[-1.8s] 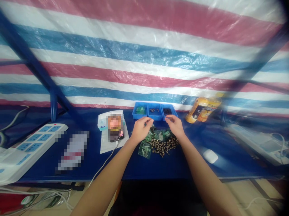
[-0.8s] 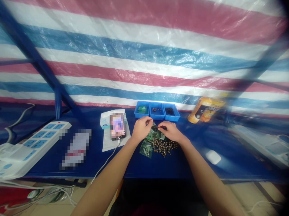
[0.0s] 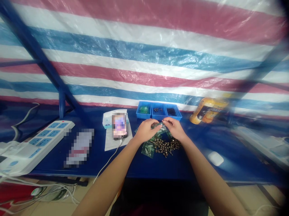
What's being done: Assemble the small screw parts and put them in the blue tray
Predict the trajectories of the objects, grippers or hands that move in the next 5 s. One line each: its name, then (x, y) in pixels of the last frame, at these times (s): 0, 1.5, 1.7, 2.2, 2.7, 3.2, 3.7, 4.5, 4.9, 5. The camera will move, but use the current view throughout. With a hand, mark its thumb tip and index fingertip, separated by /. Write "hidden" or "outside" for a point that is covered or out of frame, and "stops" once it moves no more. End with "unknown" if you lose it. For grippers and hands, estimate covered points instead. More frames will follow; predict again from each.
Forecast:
small green plastic bag: (161, 127) (159, 122) (158, 122) (159, 122) (158, 122) (160, 121) (155, 94) hidden hidden hidden
left hand: (161, 126)/(160, 125) (160, 124)/(158, 122) (159, 124)/(158, 126) (158, 123)/(157, 126) (158, 123)/(156, 127) (156, 119)/(156, 122) (152, 116)/(156, 121) (155, 121)/(156, 123) stops
right hand: (163, 122)/(162, 122) (161, 122)/(161, 124) (160, 123)/(160, 126) (160, 124)/(158, 127) (160, 124)/(158, 127) (160, 123)/(160, 126) (158, 96)/(156, 100) (168, 133)/(170, 129) (168, 128)/(168, 125) (167, 127)/(168, 125)

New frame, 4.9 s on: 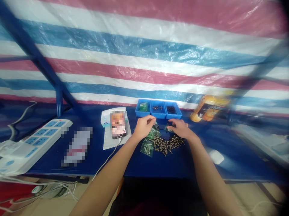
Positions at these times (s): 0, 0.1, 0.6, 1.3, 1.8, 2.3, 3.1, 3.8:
small green plastic bag: (169, 129) (169, 128) (169, 126) (161, 124) (161, 124) (160, 122) (162, 124) (161, 126)
left hand: (155, 120)/(156, 122) (155, 120)/(156, 122) (155, 119)/(156, 122) (161, 125)/(159, 128) (160, 124)/(156, 128) (160, 122)/(157, 126) (161, 123)/(159, 120) (162, 125)/(160, 118)
right hand: (167, 126)/(168, 123) (167, 126)/(168, 123) (166, 126)/(167, 123) (162, 123)/(163, 123) (161, 123)/(161, 124) (162, 122)/(161, 123) (162, 119)/(162, 125) (162, 122)/(161, 128)

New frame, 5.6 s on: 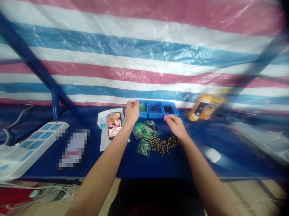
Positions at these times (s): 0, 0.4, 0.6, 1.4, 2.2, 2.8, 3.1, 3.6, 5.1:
small dark screw part: hidden hidden hidden (156, 120) (157, 123) (166, 119) (167, 117) hidden hidden
left hand: (138, 101)/(138, 105) (146, 114)/(147, 114) (149, 118)/(151, 118) (155, 123)/(158, 120) (157, 124)/(156, 126) (155, 120)/(156, 122) (154, 120)/(155, 122) (154, 120)/(155, 122) (157, 119)/(157, 119)
right hand: (165, 117)/(166, 122) (157, 128)/(155, 128) (155, 131)/(152, 130) (158, 121)/(158, 124) (159, 122)/(161, 127) (165, 116)/(166, 121) (166, 119)/(167, 119) (161, 125)/(159, 125) (166, 116)/(167, 123)

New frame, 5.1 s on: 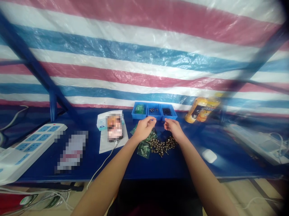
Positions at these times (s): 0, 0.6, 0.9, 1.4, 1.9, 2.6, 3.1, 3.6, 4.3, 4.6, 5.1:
left hand: (156, 121)/(157, 121) (156, 121)/(156, 123) (155, 121)/(155, 123) (154, 121)/(155, 123) (159, 128)/(158, 127) (157, 124)/(157, 126) (154, 124)/(156, 125) stops
right hand: (165, 118)/(166, 125) (169, 117)/(168, 116) (161, 131)/(161, 131) (163, 126)/(159, 125) (160, 122)/(163, 127) (168, 116)/(168, 117) (169, 125)/(169, 126) (165, 130)/(170, 136) (167, 129)/(167, 132) (165, 131)/(166, 131) (167, 129)/(166, 128)

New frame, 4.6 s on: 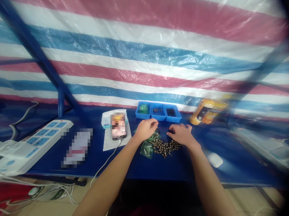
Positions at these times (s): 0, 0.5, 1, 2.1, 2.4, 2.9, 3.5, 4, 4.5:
small green plastic bag: hidden hidden hidden (155, 128) (153, 125) (154, 125) (153, 126) (154, 124) (154, 121)
left hand: (157, 124)/(159, 125) (157, 124)/(159, 124) (157, 124)/(158, 124) (154, 122)/(156, 122) (149, 122)/(152, 122) (150, 124)/(151, 122) (148, 124)/(151, 123) (150, 122)/(154, 121) (151, 117)/(153, 118)
right hand: (169, 131)/(170, 131) (170, 129)/(169, 129) (170, 126)/(167, 125) (165, 126)/(163, 125) (155, 124)/(158, 127) (157, 125)/(156, 124) (159, 127)/(156, 128) (155, 126)/(154, 122) (158, 122)/(156, 117)

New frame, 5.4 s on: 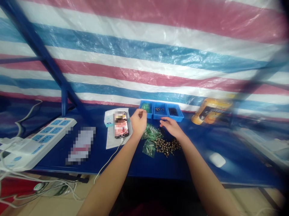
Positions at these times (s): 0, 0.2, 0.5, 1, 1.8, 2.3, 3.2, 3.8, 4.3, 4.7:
small green plastic bag: (145, 112) hidden hidden hidden (148, 105) (147, 107) stops
left hand: (144, 112)/(146, 112) (143, 118)/(145, 117) (144, 121)/(143, 120) (142, 120)/(143, 117) (146, 108)/(148, 106) (152, 113)/(149, 114) (159, 122)/(161, 122) (158, 121)/(160, 121) (158, 121)/(161, 119) (158, 122)/(162, 119)
right hand: (161, 121)/(160, 119) (160, 122)/(159, 120) (160, 123)/(159, 120) (160, 123)/(158, 122) (158, 124)/(157, 122) (157, 126)/(156, 124) (159, 127)/(159, 129) (163, 123)/(161, 125) (161, 120)/(163, 119) (161, 121)/(161, 120)

